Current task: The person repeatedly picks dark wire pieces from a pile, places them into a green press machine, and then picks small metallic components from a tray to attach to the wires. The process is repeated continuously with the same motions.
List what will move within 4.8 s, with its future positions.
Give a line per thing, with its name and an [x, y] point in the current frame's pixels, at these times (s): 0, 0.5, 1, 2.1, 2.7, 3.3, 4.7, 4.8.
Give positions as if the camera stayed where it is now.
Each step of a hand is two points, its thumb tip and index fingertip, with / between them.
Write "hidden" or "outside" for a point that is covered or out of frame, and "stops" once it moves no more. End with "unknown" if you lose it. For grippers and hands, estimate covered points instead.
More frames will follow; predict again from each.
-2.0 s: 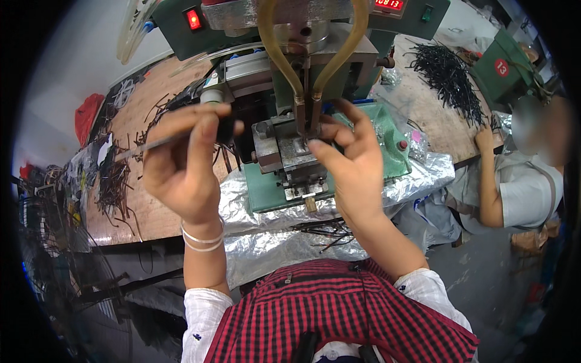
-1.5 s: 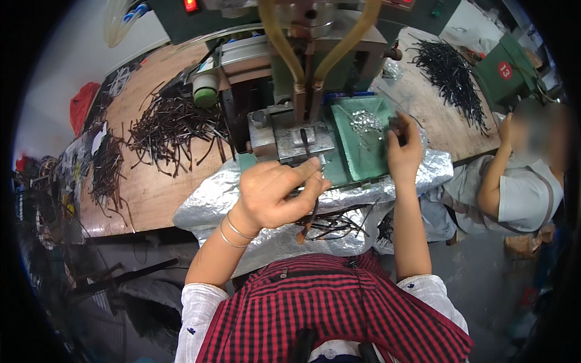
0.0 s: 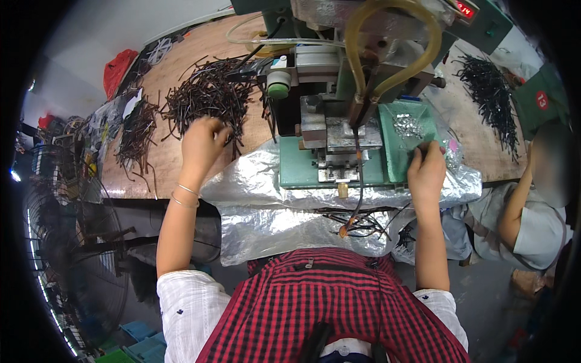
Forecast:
dark brown strip: hidden hidden [232, 105] [360, 185] [360, 185] [360, 185] hidden hidden
dark brown strip: hidden hidden hidden hidden hidden [232, 100] [367, 181] [369, 183]
left hand: [230, 131]/[219, 131] [211, 142]/[208, 132] [270, 101]/[264, 95] [364, 174]/[358, 169] [226, 149]/[224, 146] [236, 104]/[236, 100] [367, 184]/[369, 172] [365, 185]/[369, 173]
right hand: [419, 151]/[422, 148] [424, 154]/[423, 145] [350, 127]/[377, 96] [412, 156]/[417, 150] [414, 140]/[416, 132] [399, 144]/[400, 136] [407, 155]/[408, 152] [406, 155]/[409, 152]

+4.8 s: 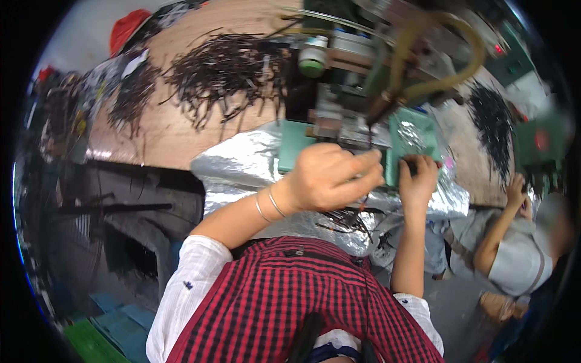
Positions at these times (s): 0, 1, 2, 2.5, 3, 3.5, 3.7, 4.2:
dark brown strip with amber tip: hidden [225, 114] [368, 184] [369, 179] [369, 179] [369, 179] [369, 179] hidden
dark brown strip: hidden hidden hidden hidden hidden [253, 93] [247, 95] [372, 181]
left hand: [369, 182]/[376, 171] [216, 123]/[217, 114] [374, 173]/[367, 166] [326, 170]/[331, 161] [211, 124]/[207, 124] [256, 99]/[257, 95] [255, 97]/[258, 92] [365, 180]/[367, 173]
right hand: [405, 163]/[408, 160] [414, 154]/[414, 145] [435, 144]/[446, 129] [413, 159]/[416, 158] [416, 157]/[418, 149] [381, 126]/[396, 112] [375, 125]/[398, 107] [405, 142]/[404, 123]

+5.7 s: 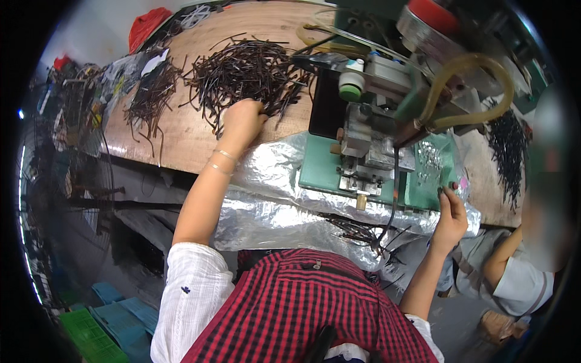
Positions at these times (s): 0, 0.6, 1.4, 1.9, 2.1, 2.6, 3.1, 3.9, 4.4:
dark brown strip: hidden [274, 101] [397, 201] [396, 201] [396, 201] [396, 201] [396, 201] hidden hidden
dark brown strip: hidden hidden hidden hidden hidden [262, 107] [300, 101] [394, 202] [395, 199]
left hand: [266, 118]/[260, 112] [272, 106]/[273, 99] [387, 202]/[395, 194] [311, 178]/[317, 165] [271, 107]/[267, 104] [270, 106]/[265, 105] [298, 86]/[305, 83] [390, 182]/[396, 177] [314, 146]/[315, 138]
right hand: [443, 195]/[444, 187] [396, 142]/[421, 119] [430, 183]/[434, 178] [426, 183]/[429, 179] [432, 175]/[433, 165] [433, 194]/[436, 188] [398, 143]/[422, 120] [435, 182]/[439, 174] [434, 189]/[437, 187]

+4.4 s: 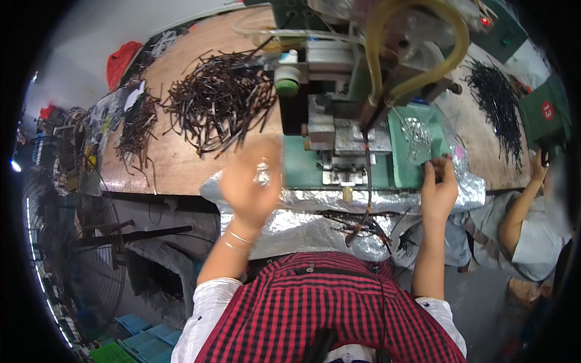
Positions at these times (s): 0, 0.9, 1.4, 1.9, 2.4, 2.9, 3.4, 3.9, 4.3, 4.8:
dark brown strip: hidden [261, 113] [305, 171] [366, 188] [368, 186] [368, 186] [368, 186] hidden hidden hidden
dark brown strip: hidden hidden hidden hidden hidden hidden [241, 117] [346, 172] [361, 192] [366, 188]
left hand: [284, 149]/[282, 141] [264, 115]/[261, 118] [327, 175]/[320, 172] [368, 179]/[367, 174] [268, 168]/[265, 154] [246, 130]/[239, 130] [243, 119]/[241, 116] [348, 188]/[346, 181] [366, 185]/[367, 179] [366, 195]/[373, 183]
right hand: [428, 165]/[430, 163] [380, 128]/[391, 112] [364, 155]/[389, 106] [432, 152]/[438, 142] [419, 160]/[421, 158] [427, 163]/[428, 156] [378, 128]/[394, 105] [374, 152]/[386, 106] [432, 147]/[435, 134] [419, 162]/[421, 159]

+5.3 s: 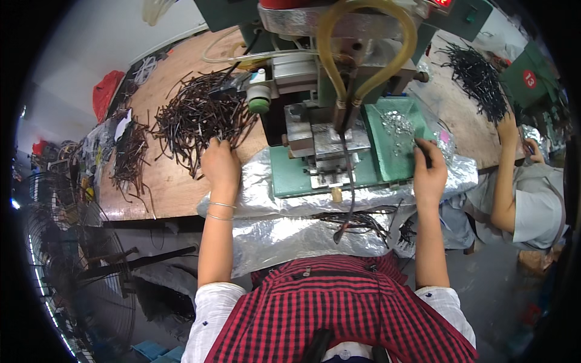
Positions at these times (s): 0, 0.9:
left hand: [230, 150]/[225, 149] [231, 107]/[228, 92]
right hand: [418, 151]/[418, 142] [348, 129]/[367, 97]

